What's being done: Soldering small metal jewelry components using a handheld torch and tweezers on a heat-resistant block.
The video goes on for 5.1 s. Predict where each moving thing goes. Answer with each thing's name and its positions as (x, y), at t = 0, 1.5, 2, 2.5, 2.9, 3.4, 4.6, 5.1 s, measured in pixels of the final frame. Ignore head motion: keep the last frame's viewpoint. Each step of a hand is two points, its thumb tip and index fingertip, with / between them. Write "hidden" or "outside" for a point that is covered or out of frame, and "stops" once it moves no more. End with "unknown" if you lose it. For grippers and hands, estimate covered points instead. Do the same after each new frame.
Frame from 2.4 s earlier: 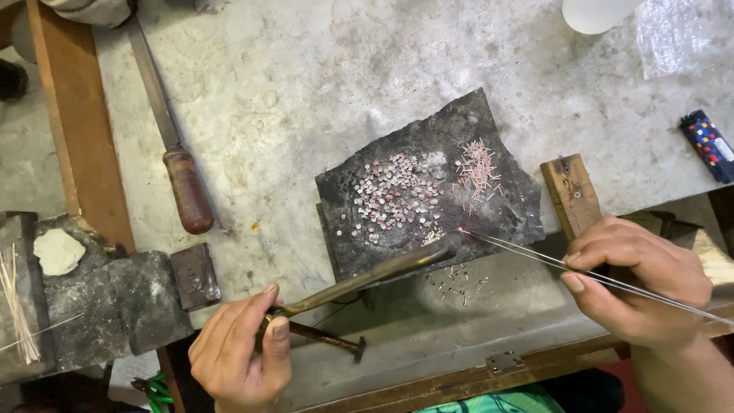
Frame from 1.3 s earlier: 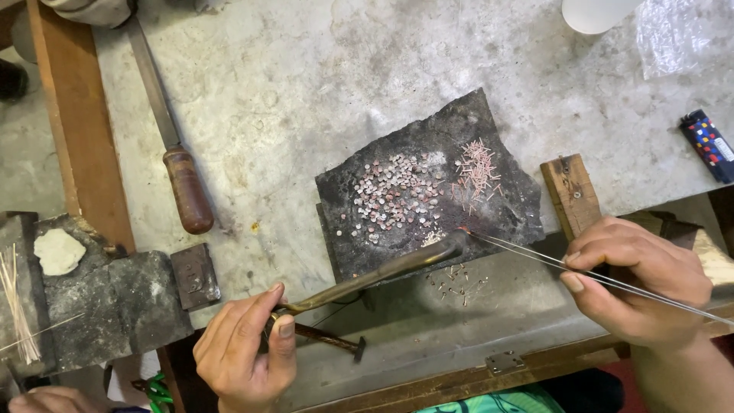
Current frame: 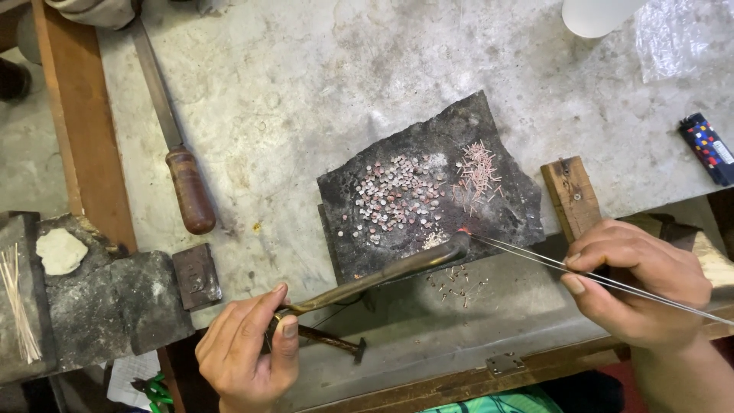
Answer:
brass soldering torch: (315, 302) (280, 300) (284, 302) (310, 300) (310, 300) (311, 300) (302, 303) (252, 296)
long steel tweezers: (604, 281) (608, 283) (605, 299) (607, 284) stops
left hand: (291, 316)/(284, 291) (254, 317)/(246, 291) (263, 318)/(256, 291) (290, 313)/(283, 289) (287, 314)/(282, 291) (289, 313)/(283, 289) (277, 316)/(271, 291) (221, 316)/(220, 289)

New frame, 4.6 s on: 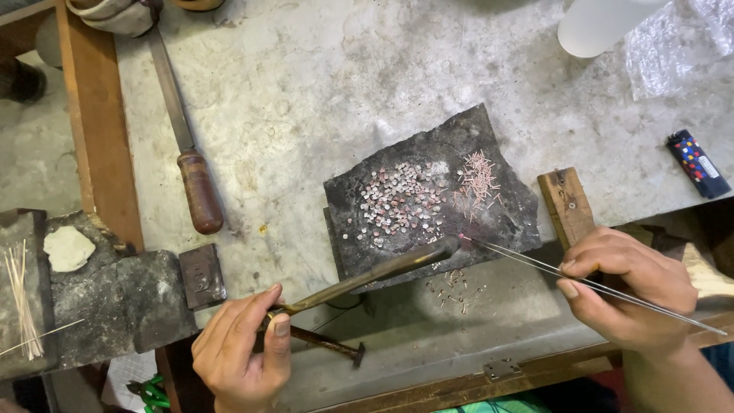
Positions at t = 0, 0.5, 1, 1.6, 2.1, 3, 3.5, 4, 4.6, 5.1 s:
brass soldering torch: (307, 303) (260, 295) (249, 289) (234, 258) (250, 236) (265, 235) (267, 231) (260, 245) stops
long steel tweezers: (600, 288) (597, 286) (598, 284) (601, 281) (586, 281) (595, 280) (616, 252) (575, 180) (579, 158) (575, 150)
left hand: (283, 315)/(277, 291) (230, 313)/(228, 288) (218, 313)/(216, 288) (224, 287)/(207, 261) (240, 264)/(222, 247) (254, 265)/(234, 249) (259, 266)/(239, 245) (261, 283)/(218, 266) (379, 382)/(369, 356) (396, 369)/(395, 353)
right hand: (555, 279)/(567, 269) (555, 277)/(568, 268) (555, 275)/(564, 269) (564, 274)/(572, 265) (547, 278)/(555, 265) (559, 275)/(569, 260) (588, 246)/(599, 233) (541, 177)/(549, 163) (546, 154)/(549, 145) (550, 151)/(550, 136)

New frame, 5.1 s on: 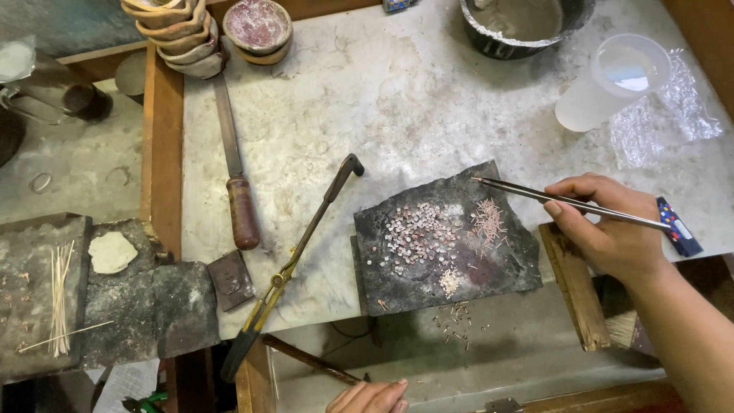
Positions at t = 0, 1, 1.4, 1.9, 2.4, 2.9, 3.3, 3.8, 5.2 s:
long steel tweezers: (573, 203) (583, 205) (588, 209) (567, 143) (556, 147) (550, 150) (562, 142) (476, 86) (513, 340)
tiny copper-colored stud: (477, 179) (483, 182) (487, 184) (476, 154) (470, 154) (465, 152) (473, 142) (419, 97) hidden
left hand: (405, 396)/(405, 380) (433, 401)/(430, 384) (432, 398)/(430, 386) (431, 398)/(427, 383) (429, 395)/(427, 381) (429, 395)/(427, 378) (427, 393)/(427, 378) (428, 394)/(426, 376) (426, 402)/(427, 376)
right hand: (552, 203)/(553, 191) (566, 209)/(569, 191) (566, 209)/(565, 198) (545, 150)/(544, 145) (535, 149)/(532, 149) (529, 149)/(526, 149) (539, 140)/(536, 139) (461, 89)/(460, 92) (487, 339)/(483, 331)

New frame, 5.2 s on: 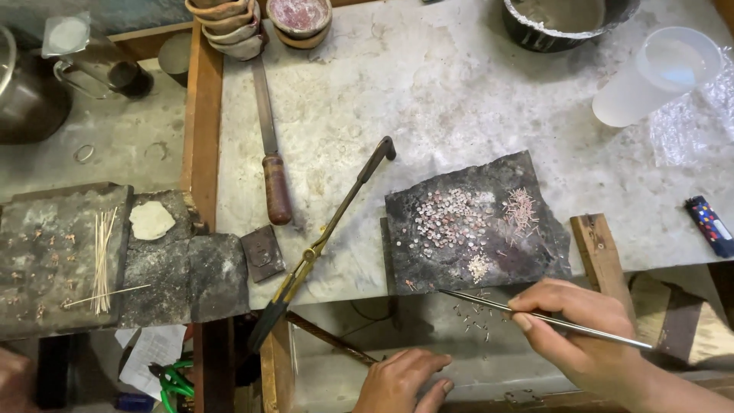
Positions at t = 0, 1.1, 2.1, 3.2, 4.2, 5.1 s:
long steel tweezers: (546, 319) (517, 351) (508, 354) (493, 357) (485, 349) (518, 354)
right hand: (519, 316)/(515, 309) (488, 344)/(486, 328) (477, 344)/(480, 330) (466, 348)/(467, 334) (467, 347)/(466, 333) (502, 350)/(493, 337)

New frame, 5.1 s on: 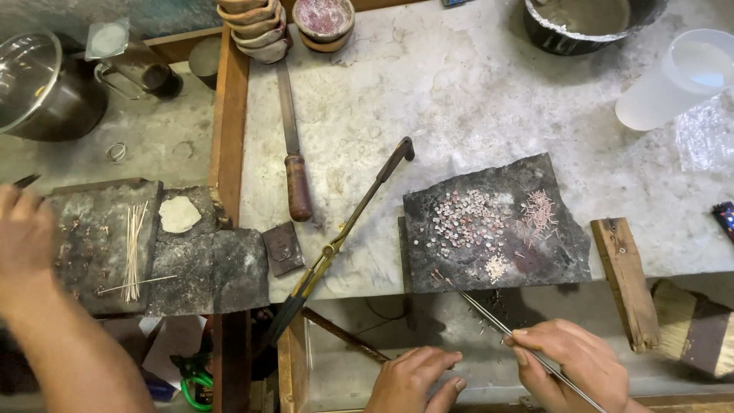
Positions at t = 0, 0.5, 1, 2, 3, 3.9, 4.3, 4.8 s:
long steel tweezers: (536, 353) (536, 353) (537, 358) (537, 381) (520, 359) stops
right hand: (519, 349)/(511, 336) (517, 346)/(518, 336) (512, 346)/(513, 335) (526, 382)/(521, 378) (486, 343)/(491, 329) stops

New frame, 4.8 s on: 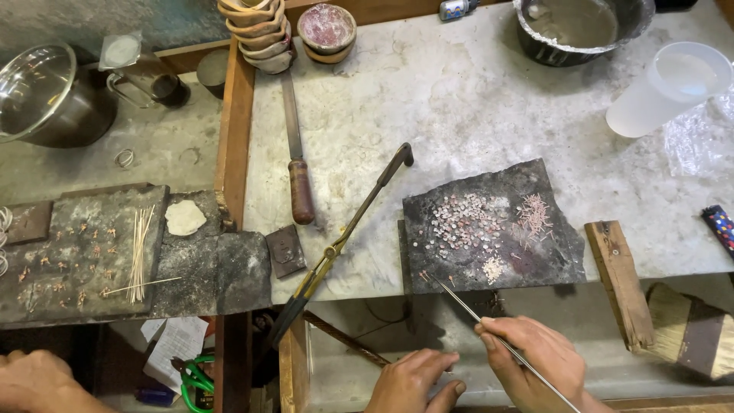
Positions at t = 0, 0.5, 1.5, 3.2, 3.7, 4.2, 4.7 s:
brass soldering torch: (341, 240) (341, 240) (341, 240) (337, 259) (314, 299) (329, 320) (353, 346)
long steel tweezers: (513, 350) (516, 351) (541, 372) (676, 221) stops
dark lighter with colored dots: (720, 227) (720, 227) (720, 227) (727, 223) (672, 243) (593, 272) (471, 316)
left hand: (462, 386)/(457, 355) (460, 385)/(457, 355) (463, 382)/(459, 354) (332, 283)/(320, 264) (312, 327)/(296, 302) (326, 340)/(313, 326) (344, 363)/(330, 347)
right hand: (482, 338)/(483, 325) (486, 337)/(486, 325) (535, 381)/(527, 364) (712, 220)/(726, 201) unknown

